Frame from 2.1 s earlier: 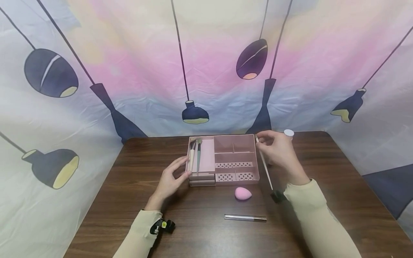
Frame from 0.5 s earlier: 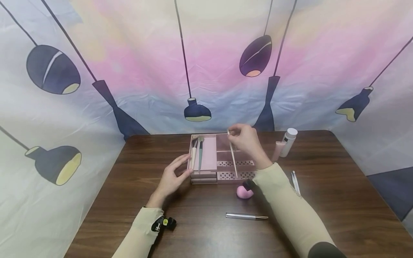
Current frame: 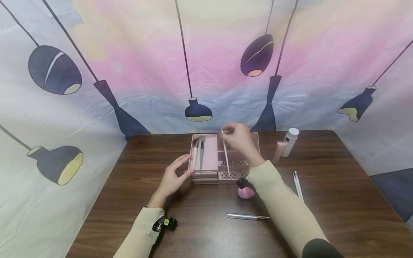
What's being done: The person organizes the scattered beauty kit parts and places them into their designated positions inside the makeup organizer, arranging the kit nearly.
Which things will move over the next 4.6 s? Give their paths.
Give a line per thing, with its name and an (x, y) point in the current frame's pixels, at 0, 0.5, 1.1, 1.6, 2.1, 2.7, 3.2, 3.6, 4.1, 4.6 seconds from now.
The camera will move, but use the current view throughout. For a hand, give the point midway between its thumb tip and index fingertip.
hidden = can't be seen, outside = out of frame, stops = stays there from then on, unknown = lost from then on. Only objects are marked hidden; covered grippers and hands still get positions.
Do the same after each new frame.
slim pale pink makeup brush: (226, 153) (218, 153) (213, 153) stops
right hand: (218, 132) (209, 133) (206, 135) (207, 137) (207, 137) (210, 136) (216, 133) (222, 132) (232, 132) (244, 133)

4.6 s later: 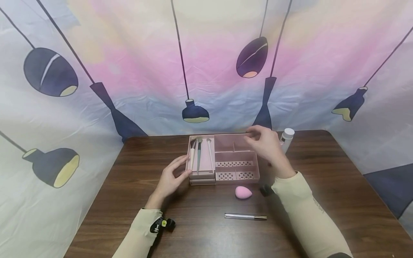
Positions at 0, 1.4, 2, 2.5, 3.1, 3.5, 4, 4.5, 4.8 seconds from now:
right hand: (241, 134) (272, 143) (282, 150) (284, 154) (284, 158) (285, 161) (284, 165) (287, 168) (289, 173)

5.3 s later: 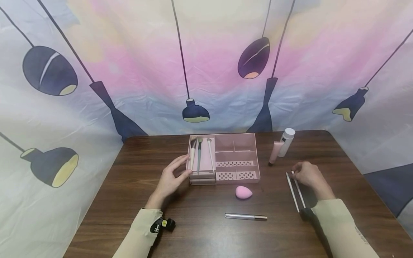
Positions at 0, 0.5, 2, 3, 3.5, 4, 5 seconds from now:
white makeup brush: (299, 191) (300, 191) (288, 167) (249, 152) (236, 149) (221, 148) (210, 153)
thin white fine-tipped makeup brush: (292, 192) (275, 198) stops
right hand: (290, 175) (290, 175) (279, 144) (239, 132) (226, 130) (212, 130) (201, 136)

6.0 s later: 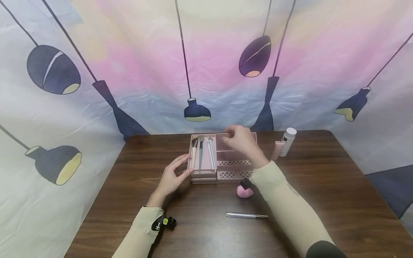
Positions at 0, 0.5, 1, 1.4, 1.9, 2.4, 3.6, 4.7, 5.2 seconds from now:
thin white fine-tipped makeup brush: (273, 197) (273, 197) (273, 197) (273, 197) (273, 197) (273, 197) (275, 195) (275, 178) (260, 164)
right hand: (219, 135) (235, 139) (251, 148) (258, 155) (265, 163) (264, 176) (262, 184) (264, 166) (249, 151)

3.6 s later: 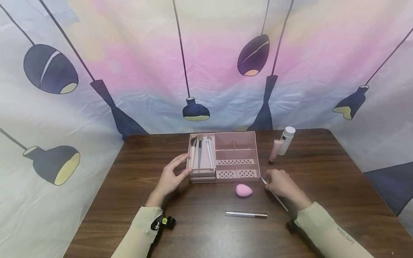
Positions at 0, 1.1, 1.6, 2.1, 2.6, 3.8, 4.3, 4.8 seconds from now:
thin white fine-tipped makeup brush: (274, 194) (273, 177) (259, 162) (238, 148) (221, 142) (208, 152) stops
right hand: (261, 183) (263, 165) (248, 150) (228, 137) (211, 131) (199, 137) (199, 137) (203, 140)

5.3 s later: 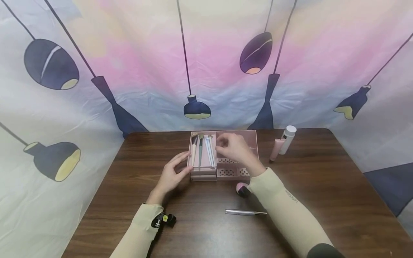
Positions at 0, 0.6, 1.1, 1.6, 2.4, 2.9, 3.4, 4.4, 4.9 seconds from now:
silver cosmetic pen: (246, 212) (246, 212) (246, 212) (246, 212) (246, 212) (247, 213) (248, 199) (244, 164) (241, 155)
right hand: (211, 145) (220, 158) (228, 171) (232, 191) (240, 212) (244, 215) (243, 200) (239, 162) (235, 155)

